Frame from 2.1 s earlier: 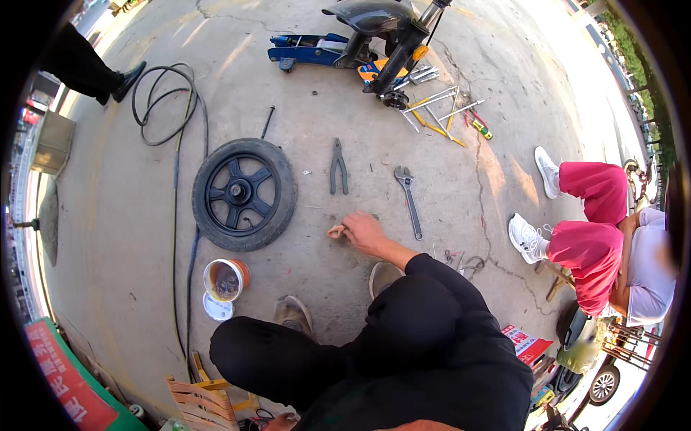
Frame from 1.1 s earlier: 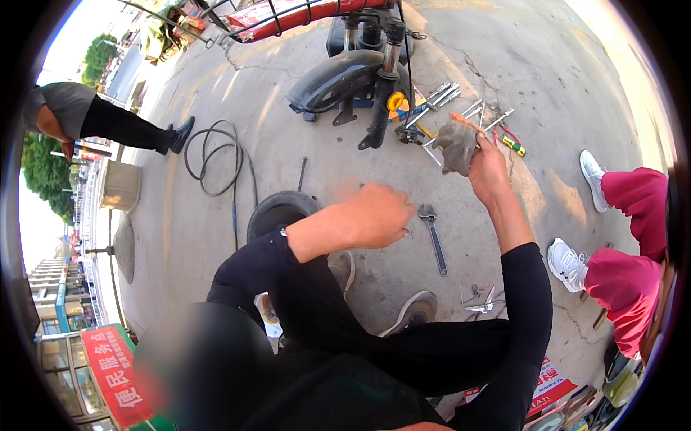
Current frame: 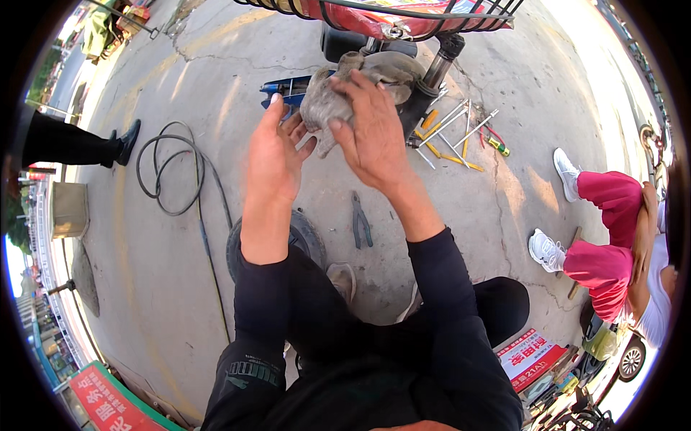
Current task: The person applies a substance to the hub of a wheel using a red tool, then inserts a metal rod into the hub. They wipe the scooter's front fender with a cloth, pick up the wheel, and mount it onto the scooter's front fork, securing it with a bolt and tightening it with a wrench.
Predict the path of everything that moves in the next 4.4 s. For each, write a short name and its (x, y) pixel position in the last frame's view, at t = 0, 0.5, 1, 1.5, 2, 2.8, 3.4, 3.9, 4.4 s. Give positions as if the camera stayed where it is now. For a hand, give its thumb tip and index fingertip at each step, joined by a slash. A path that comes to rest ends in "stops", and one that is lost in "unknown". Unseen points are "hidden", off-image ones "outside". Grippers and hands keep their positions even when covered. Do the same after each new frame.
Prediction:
grey work glove with orange cuff: (337, 95) (387, 65) (304, 96) (342, 92) (413, 64) (318, 60) (339, 89) (393, 176) (384, 152)
scooter front fork with black fender: (373, 78) (348, 97) (378, 77) (396, 80) (351, 94) (353, 101) (395, 83) (353, 85) (357, 86)
left hand: (276, 96)/(293, 104) (299, 104)/(319, 94) (268, 95)/(304, 85) (283, 87)/(312, 82) (314, 93)/(318, 84) (319, 96)/(322, 83) (303, 92)/(315, 82) (287, 84)/(292, 87) (296, 84)/(300, 91)
right hand: (328, 120)/(341, 96) (353, 96)/(395, 69) (316, 90)/(334, 78) (348, 112)/(352, 89) (438, 58)/(438, 52) (337, 48)/(350, 46) (355, 118)/(365, 112) (415, 175)/(403, 168) (375, 145)/(388, 146)

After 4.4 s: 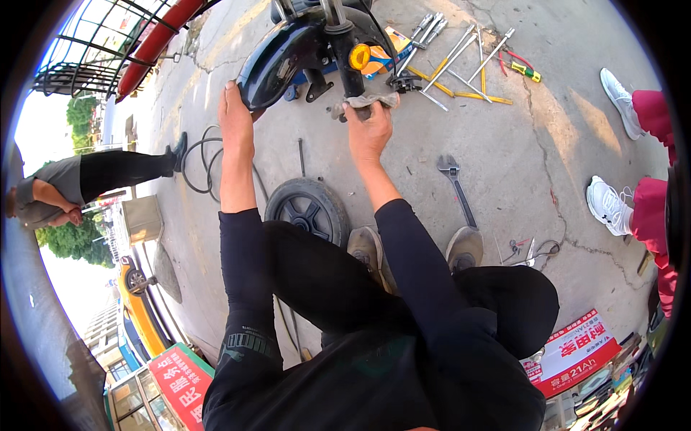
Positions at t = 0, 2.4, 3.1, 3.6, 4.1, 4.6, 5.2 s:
grey work glove with orange cuff: (365, 105) (352, 64) (464, 163) (506, 217) stops
scooter front fork with black fender: (281, 58) (367, 21) (384, 17) (346, 30) (284, 57) (290, 57) (301, 57)
left hand: (230, 81)/(248, 81) (448, 79)/(441, 60) (454, 76)/(449, 61) (397, 84)/(417, 64) (244, 95)/(244, 63) (251, 87)/(246, 57) (242, 131)/(211, 104)
right hand: (345, 100)/(361, 97) (334, 94)/(337, 72) (400, 167)/(400, 157) (523, 216)/(537, 197) (467, 51)/(472, 37) (454, 86)/(461, 74) (422, 104)/(429, 95)

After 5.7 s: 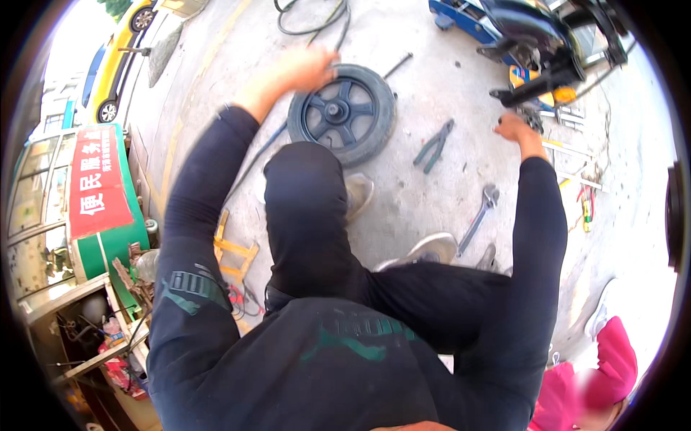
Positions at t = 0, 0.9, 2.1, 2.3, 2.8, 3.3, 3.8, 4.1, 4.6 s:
black scooter wheel: (341, 114) (332, 113) (401, 104) (430, 116) (432, 114) (419, 110) (422, 109) (425, 100) (414, 105)
orange grease tub: (279, 173) (279, 173) (279, 173) (279, 173) (279, 173) (279, 173) (279, 173) (279, 173) (290, 165)
white round tub lid: (262, 190) (262, 190) (262, 190) (262, 190) (262, 190) (253, 193) (278, 175) (284, 170) (286, 169)
dark-handled pliers: (435, 145) (433, 137) (433, 201) stops
left hand: (331, 73)/(333, 60) (321, 170)/(329, 145) (444, 74)/(448, 86) (383, 71)/(391, 65) (272, 214)/(256, 184) (271, 207)/(245, 183) (293, 197)/(264, 161) (300, 194)/(275, 158) (312, 185)/(284, 155)
right hand: (494, 130)/(501, 124) (428, 158)/(452, 144) (404, 72)/(469, 51) (444, 74)/(480, 70) (449, 67)/(478, 60) (432, 65)/(459, 56) (438, 70)/(463, 63) (439, 60)/(467, 53) (435, 77)/(458, 69)

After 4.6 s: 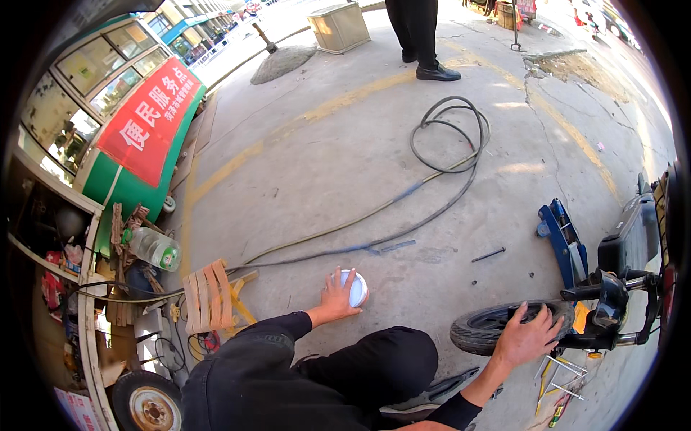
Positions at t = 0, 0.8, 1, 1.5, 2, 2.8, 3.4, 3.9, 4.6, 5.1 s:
black scooter wheel: (505, 326) (509, 320) (515, 320) (540, 317) (542, 309) (553, 312) (549, 302) (546, 294) (546, 298) (550, 301)
orange grease tub: (357, 289) (286, 283) (278, 279) hidden hidden hidden hidden hidden hidden hidden
white round tub lid: (350, 288) (275, 280) (264, 277) hidden hidden hidden hidden hidden hidden hidden
black drum brake plate: hidden hidden hidden hidden (556, 339) (535, 332) (530, 326) (540, 319) stops
left hand: (359, 312)/(353, 271) (279, 295)/(270, 261) (283, 263)/(272, 246) (502, 340)/(530, 306) (535, 302)/(550, 278) (565, 303)/(575, 282) (573, 304)/(579, 284) (565, 291)/(570, 271) (565, 295)/(569, 276) (570, 301)/(570, 290)
right hand: (529, 308)/(546, 308) (535, 296)/(554, 299) (532, 301)/(550, 305) (556, 301)/(565, 298) (541, 355)/(550, 369) (524, 329)/(535, 332) (525, 316)/(528, 327) (542, 313)/(536, 320) (534, 314)/(536, 320) (537, 317)/(540, 320)

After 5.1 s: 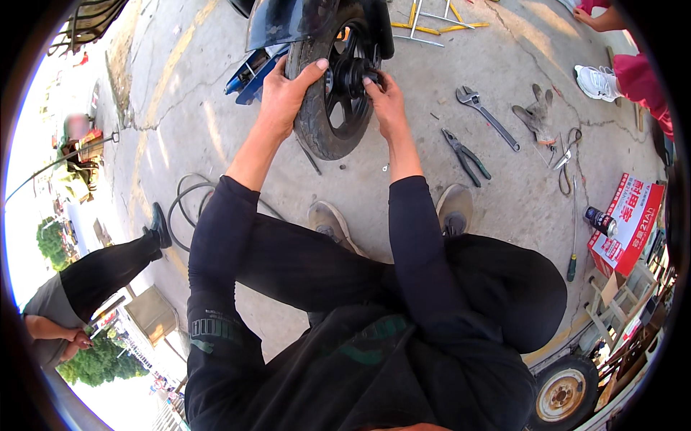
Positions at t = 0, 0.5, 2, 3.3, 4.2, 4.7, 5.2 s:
black scooter wheel: (333, 88) (338, 90) (356, 73) (352, 82) (383, 79) (392, 78) (391, 81)
black drum brake plate: (364, 78) (365, 73) (375, 68) (379, 76) hidden hidden hidden
left hand: (323, 62)/(313, 57) (335, 57)/(323, 51) (322, 73)/(325, 69) (324, 78)/(325, 75) (346, 78)/(347, 73) stops
right hand: (364, 80)/(368, 71) (354, 81)/(365, 70) (356, 78)/(368, 60) (359, 83)/(372, 67) (390, 83)/(384, 77) (402, 81)/(398, 76) (396, 81)/(397, 74)

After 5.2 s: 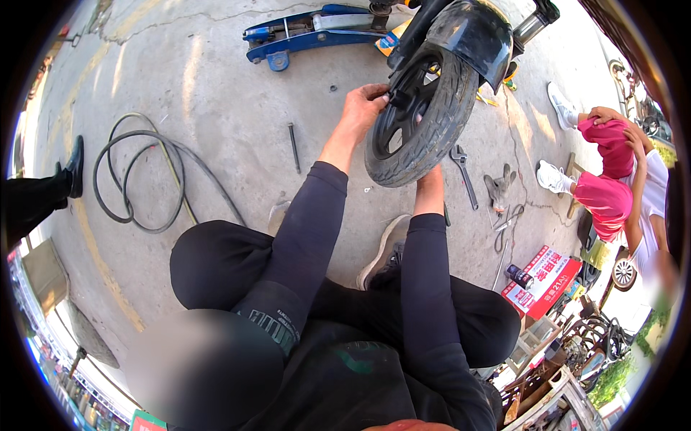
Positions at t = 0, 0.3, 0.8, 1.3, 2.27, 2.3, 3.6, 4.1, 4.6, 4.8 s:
black scooter wheel: (419, 116) (419, 116) (418, 115) (418, 115) (410, 113) (411, 114) (371, 98) (372, 109) (377, 104) (379, 104)
black drum brake plate: hidden hidden hidden hidden hidden hidden (394, 98) (408, 107) (419, 99) (420, 99)
left hand: (387, 97)/(388, 86) (388, 96)/(391, 85) (390, 91)/(390, 82) (388, 91)/(389, 84) (385, 91)/(382, 85) (385, 91)/(382, 85) (365, 86)/(369, 83) (369, 83)/(381, 87) (380, 74)/(392, 76) (384, 75)/(397, 77)
right hand: (422, 119)/(420, 112) (419, 120)/(419, 112) (421, 121)/(418, 115) (419, 118)/(417, 111) (415, 118)/(415, 110) (415, 118)/(415, 110) (400, 101)/(396, 96) (408, 108)/(407, 102) (415, 99)/(415, 92) (420, 98)/(418, 93)

